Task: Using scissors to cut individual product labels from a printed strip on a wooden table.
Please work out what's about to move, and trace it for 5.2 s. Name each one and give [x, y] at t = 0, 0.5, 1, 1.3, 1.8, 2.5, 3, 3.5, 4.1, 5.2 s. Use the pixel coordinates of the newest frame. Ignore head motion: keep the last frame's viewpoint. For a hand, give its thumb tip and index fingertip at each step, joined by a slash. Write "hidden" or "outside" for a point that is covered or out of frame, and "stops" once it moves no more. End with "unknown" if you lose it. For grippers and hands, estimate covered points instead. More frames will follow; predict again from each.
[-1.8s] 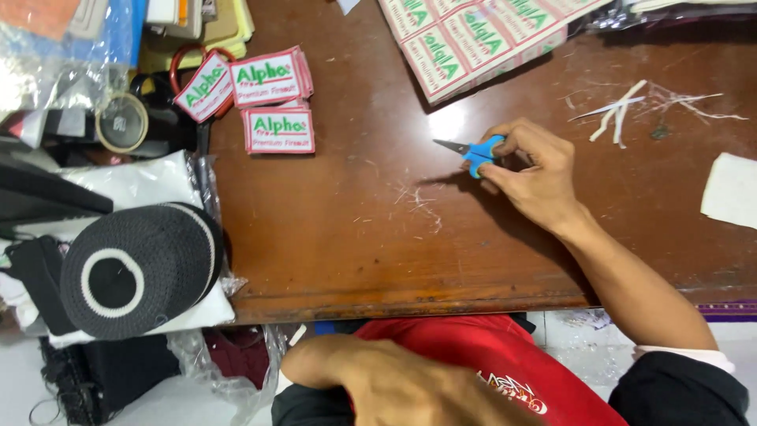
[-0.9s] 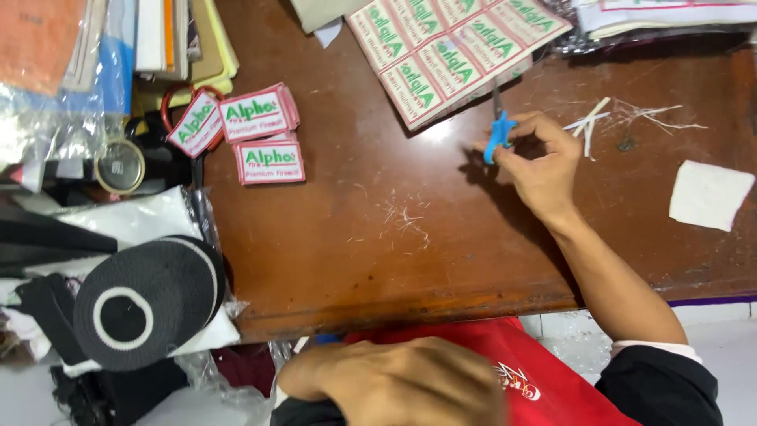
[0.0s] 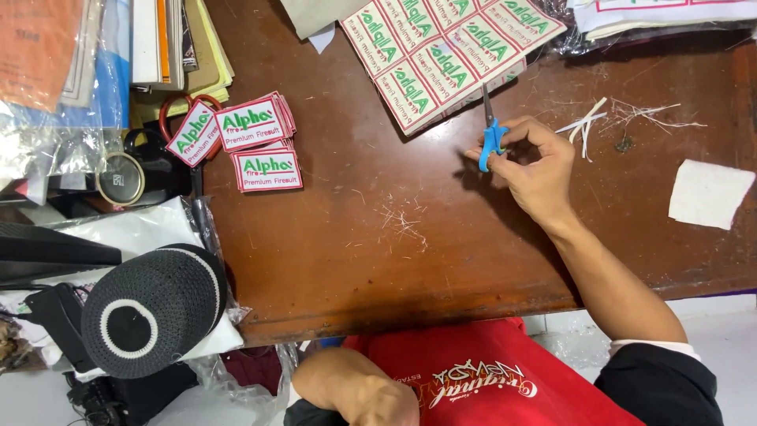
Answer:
blue-handled scissors: [491, 128] [527, 109] [571, 81] [558, 78] [555, 76] [540, 86] [539, 97] [546, 96] [572, 100] [477, 216]
printed sheet of Alpha labels: [447, 53] [447, 53] [443, 33] [448, 40] [450, 55] [439, 62] [442, 76] [449, 101] [440, 96] [456, 88]
right hand: [481, 151]/[495, 147] [495, 129]/[505, 147] [535, 94]/[541, 124] [524, 103]/[541, 117] [524, 105]/[546, 114] [515, 109]/[542, 114] [516, 121]/[544, 125] [518, 118]/[552, 120] [534, 120]/[556, 125] [469, 245]/[481, 244]

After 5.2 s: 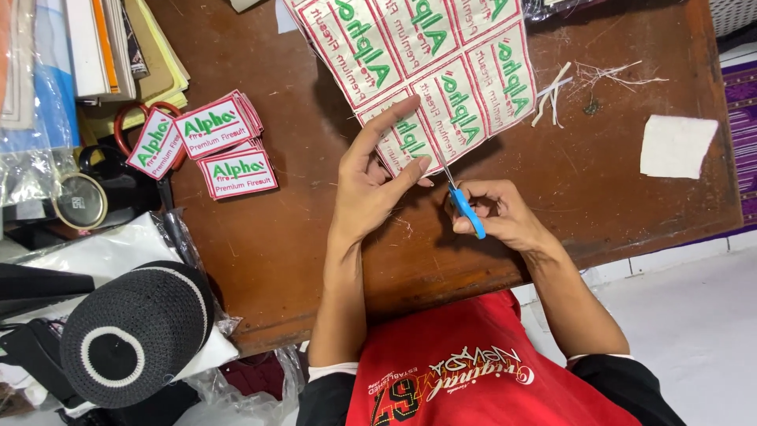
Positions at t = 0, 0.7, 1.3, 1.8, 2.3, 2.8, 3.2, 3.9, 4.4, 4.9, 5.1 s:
blue-handled scissors: [455, 193] [453, 190] [453, 183] [460, 177] [471, 194] [450, 218] [453, 205] [459, 199] stops
printed sheet of Alpha labels: [420, 65] [431, 70] [432, 72] [426, 72] [434, 71] [429, 70] [431, 73] [435, 77] [440, 85] stops
right hand: [452, 223]/[463, 221] [444, 227]/[444, 212] [443, 216]/[460, 179] [458, 210]/[460, 168] [462, 235]/[458, 193] [445, 265]/[437, 227] [434, 238]/[447, 212] [442, 240]/[446, 212] [439, 231]/[446, 205] [437, 231]/[450, 211] [436, 231]/[449, 211]

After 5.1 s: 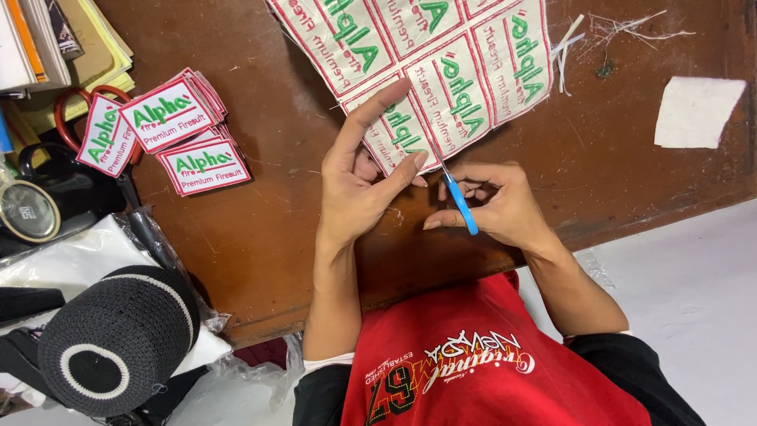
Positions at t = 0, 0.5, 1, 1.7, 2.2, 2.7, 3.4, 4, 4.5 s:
left hand: [424, 157]/[400, 90] [425, 156]/[399, 89] [429, 161]/[404, 99] [429, 166]/[401, 101] [430, 166]/[405, 101] [429, 167]/[402, 100] [429, 167]/[405, 101] [432, 169]/[408, 101] [425, 154]/[408, 111]
right hand: [427, 226]/[442, 203] [425, 227]/[445, 203] [426, 228]/[444, 204] [426, 230]/[447, 210] [426, 231]/[447, 209] [423, 229]/[443, 209] [424, 227]/[439, 205] [426, 222]/[435, 200] [421, 227]/[456, 213]

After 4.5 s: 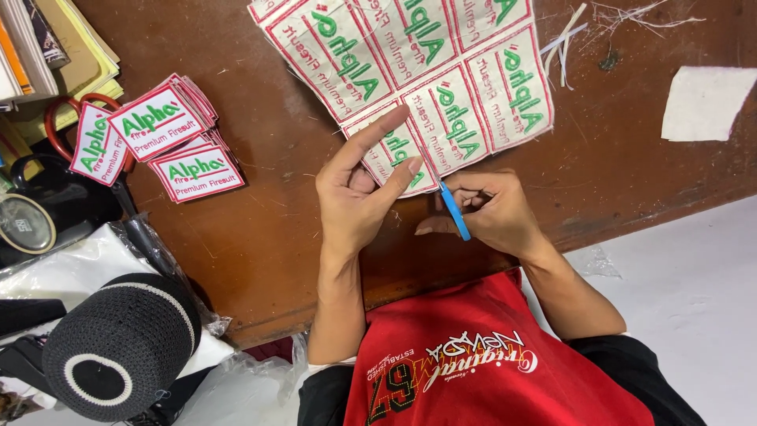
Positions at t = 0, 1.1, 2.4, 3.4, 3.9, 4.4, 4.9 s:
right hand: [417, 233]/[452, 219] [416, 231]/[439, 211] [415, 226]/[446, 212] [414, 224]/[440, 208] stops

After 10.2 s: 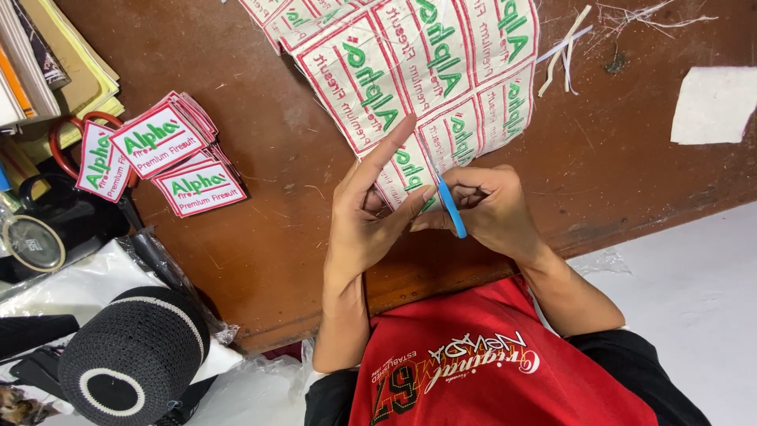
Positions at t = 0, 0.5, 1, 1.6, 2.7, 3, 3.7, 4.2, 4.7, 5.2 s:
blue-handled scissors: [442, 187] [442, 186] [443, 184] [442, 183] [442, 180] [441, 180] [443, 180] [442, 182] [447, 189] [457, 197]
printed sheet of Alpha labels: [416, 91] [419, 91] [419, 90] [420, 89] [420, 90] [420, 91] [423, 91] [422, 93] [422, 106] [421, 126]
left hand: [430, 189]/[406, 127] [433, 192]/[410, 127] [435, 194]/[406, 123] [434, 193]/[408, 123] [432, 195]/[407, 125] [433, 196]/[412, 126] [435, 200]/[412, 126] [437, 207]/[411, 127] [418, 206]/[400, 139] [416, 225]/[403, 156]
right hand: [415, 226]/[424, 208] [414, 223]/[440, 215] [415, 225]/[445, 215] [415, 226]/[435, 211] [413, 222]/[435, 213] [413, 224]/[441, 211] [417, 224]/[448, 212] [417, 215]/[447, 215] [438, 240]/[443, 218] [484, 242]/[461, 230]

